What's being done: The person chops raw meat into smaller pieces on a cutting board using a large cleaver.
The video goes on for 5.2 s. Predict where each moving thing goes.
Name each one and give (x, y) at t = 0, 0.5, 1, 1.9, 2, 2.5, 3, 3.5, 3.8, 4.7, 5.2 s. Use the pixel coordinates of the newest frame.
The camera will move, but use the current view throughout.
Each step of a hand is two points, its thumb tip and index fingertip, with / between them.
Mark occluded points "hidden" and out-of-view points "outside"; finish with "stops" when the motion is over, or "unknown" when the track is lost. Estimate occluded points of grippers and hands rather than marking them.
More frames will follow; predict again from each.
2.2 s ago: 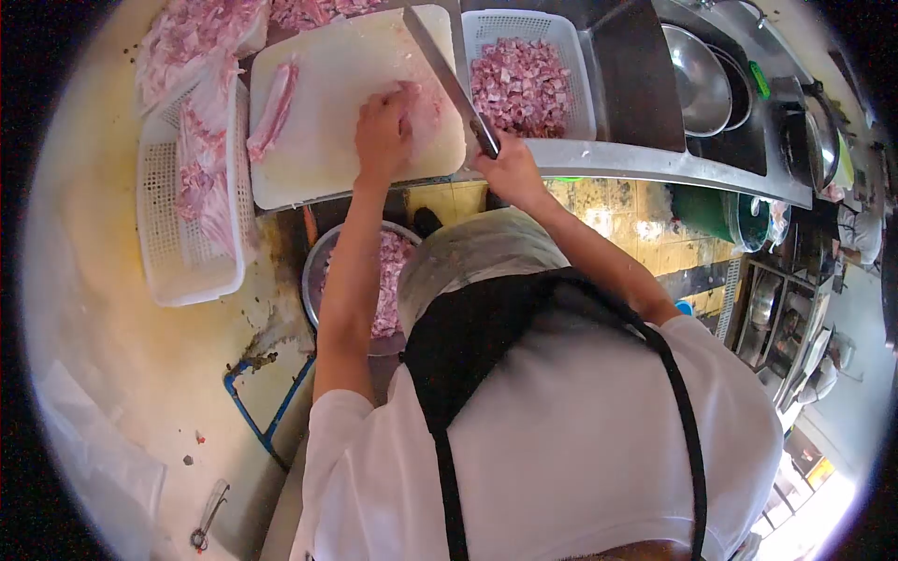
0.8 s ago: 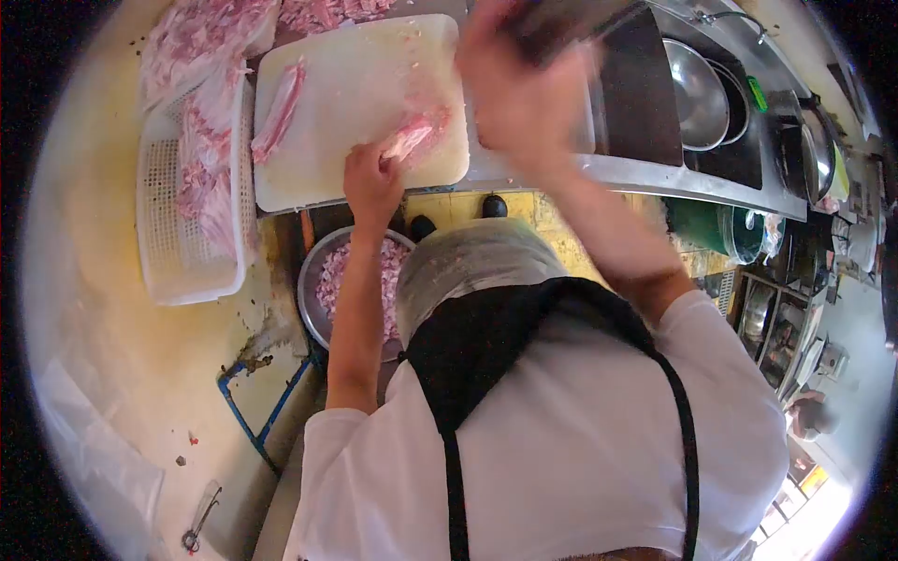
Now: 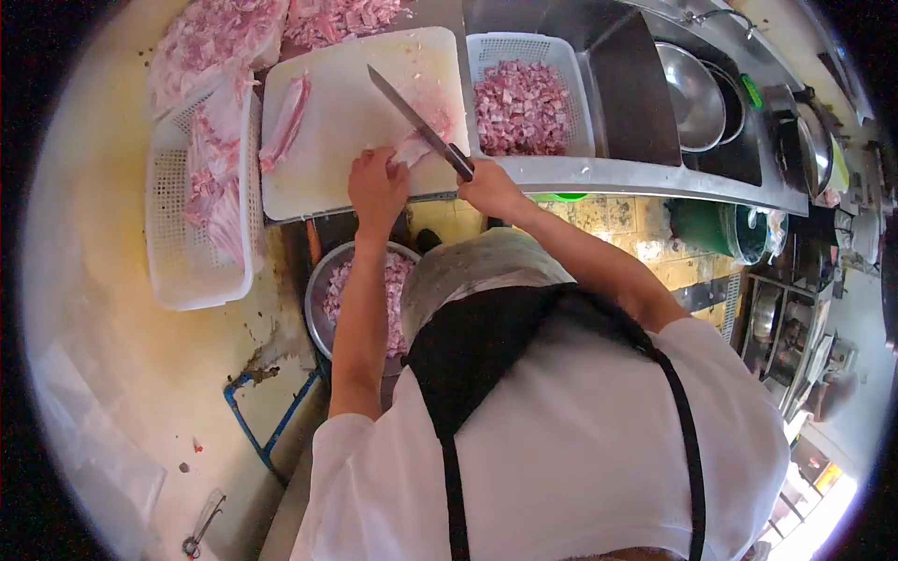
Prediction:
large cleaver with dark handle: (421, 123) (404, 132) (413, 75) (513, 34) (475, 53) (391, 109) (429, 117) (440, 98) (461, 86) (436, 35) (458, 66)
raw pork rib strip: (413, 149) (405, 153) (412, 148) (408, 151) (408, 151) (411, 154) (412, 143) (412, 143) (428, 131) (399, 159) (399, 154)
left hand: (399, 164)/(391, 148) (393, 169)/(385, 161) (396, 163)/(394, 149) (359, 163)/(352, 154) (340, 171)/(333, 164) (402, 159)/(401, 147) (376, 146)/(375, 143) (381, 124)/(375, 122) (429, 136)/(423, 125) (391, 157)/(387, 149) (407, 158)/(396, 147)
right hand: (459, 182)/(463, 176) (445, 175)/(452, 168) (441, 147)/(446, 145) (481, 51)/(490, 41) outside (432, 172)/(439, 175) (473, 190)/(478, 186) (474, 161)/(479, 157) (495, 146)/(497, 144) (467, 92)/(473, 90) (482, 110)/(491, 107)

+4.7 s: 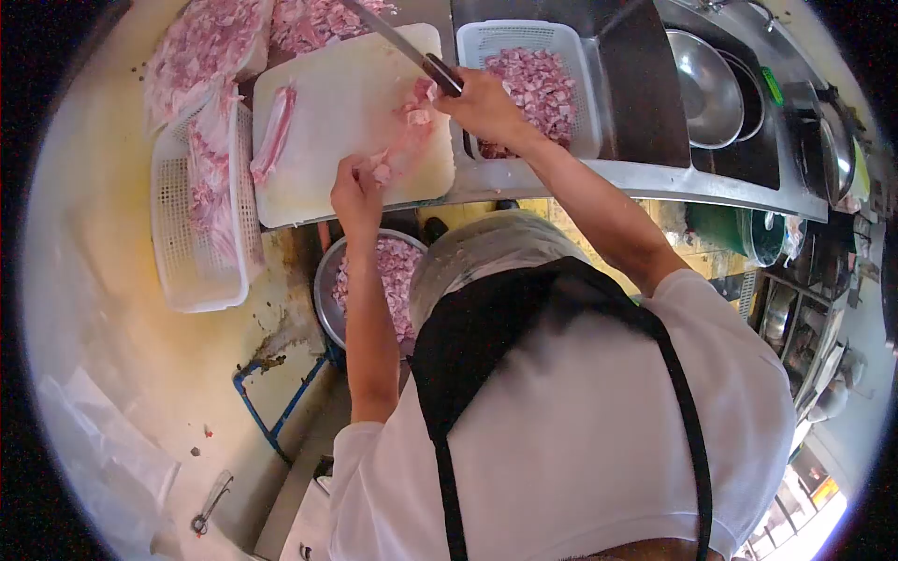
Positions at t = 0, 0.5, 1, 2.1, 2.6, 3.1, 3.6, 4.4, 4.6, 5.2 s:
large cleaver with dark handle: (401, 43) (437, 69) (552, 77) (531, 76) (617, 111) (476, 134) (464, 120) (405, 97) (398, 93) (394, 124)
raw pork rib strip: (380, 168) (381, 164) (440, 103) (394, 149) hidden hidden hidden hidden hidden hidden
long raw pork rib strip: (274, 133) (274, 133) (274, 133) (274, 133) (274, 133) (278, 126) (291, 123) (371, 144) (374, 145) (370, 159)
left hand: (370, 170)/(366, 160) (387, 169)/(376, 158) (435, 106)/(431, 98) (365, 159)/(354, 151) (529, 97)/(532, 66) (281, 136)/(272, 130) (299, 146)/(288, 133) (348, 187)/(344, 170) (350, 192)/(345, 174) (351, 198)/(340, 178)
right hand: (436, 103)/(447, 98) (464, 115)/(475, 110) (555, 153)/(560, 152) (540, 133)/(550, 131) (591, 165)/(594, 170) (515, 191)/(517, 181) (502, 186)/(506, 178) (445, 168)/(455, 151) (435, 164)/(446, 151) (428, 166)/(433, 158)

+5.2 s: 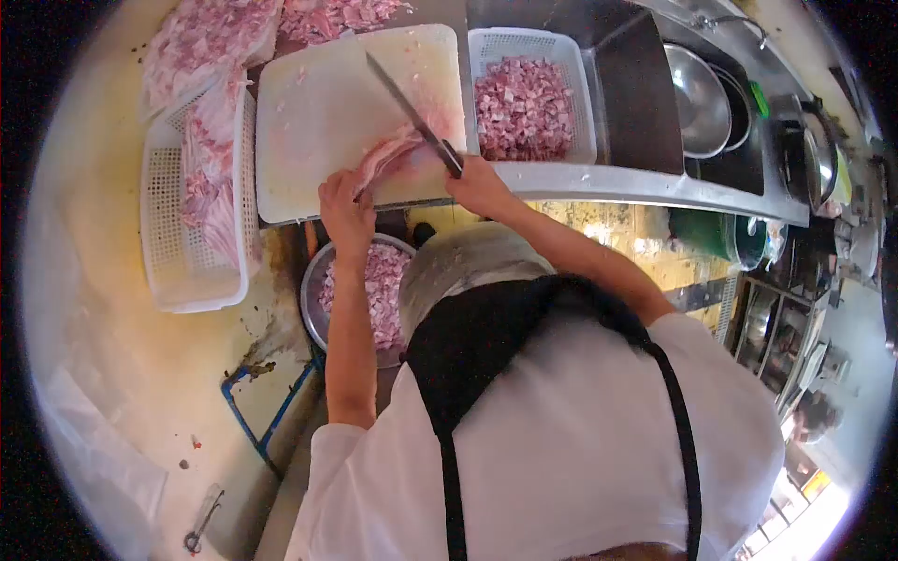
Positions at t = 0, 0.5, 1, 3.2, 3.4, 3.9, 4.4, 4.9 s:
large cleaver with dark handle: (417, 119) (486, 35) hidden (407, 143) (425, 73) (418, 121) (407, 138) (615, 60)
long raw pork rib strip: (384, 154) (396, 150) (390, 152) (391, 166) (386, 172) stops
left hand: (365, 193)/(355, 171) (357, 195)/(355, 175) (361, 200)/(359, 187) (377, 193)/(377, 179) (379, 188)/(376, 175) (382, 186)/(380, 173) (387, 176)/(382, 164) (378, 182)/(374, 174)
right hand: (450, 162)/(453, 156) (448, 84)/(458, 70) (438, 80)/(454, 71) (443, 199)/(451, 193) (444, 140)/(457, 126) (450, 179)/(458, 169) (437, 185)/(445, 176) (450, 128)/(452, 104)

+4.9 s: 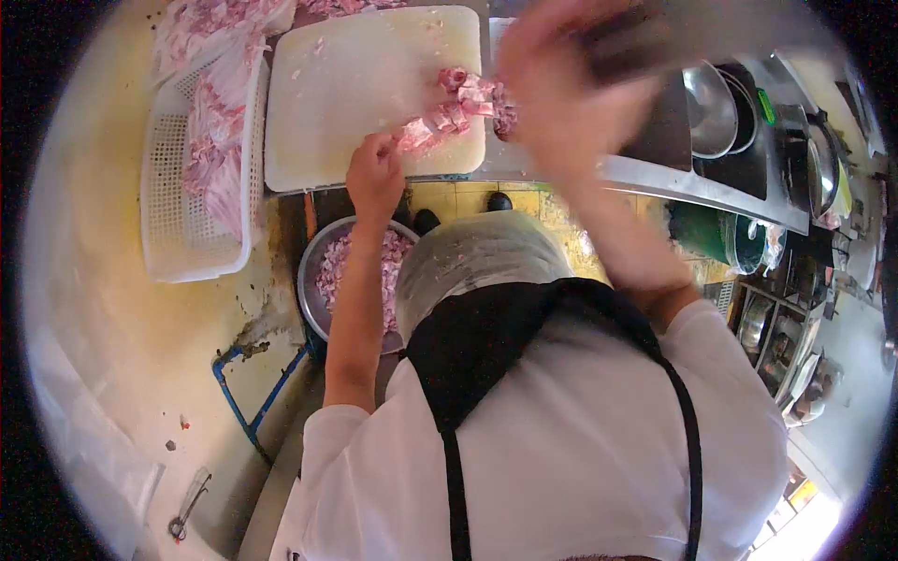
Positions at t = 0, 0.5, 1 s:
large cleaver with dark handle: (652, 39) (449, 93) (552, 63)
left hand: (395, 151)/(392, 142) (415, 139)/(413, 128) (350, 167)/(344, 159)
right hand: (492, 85)/(494, 64) (477, 167)/(483, 162) (458, 110)/(465, 95)

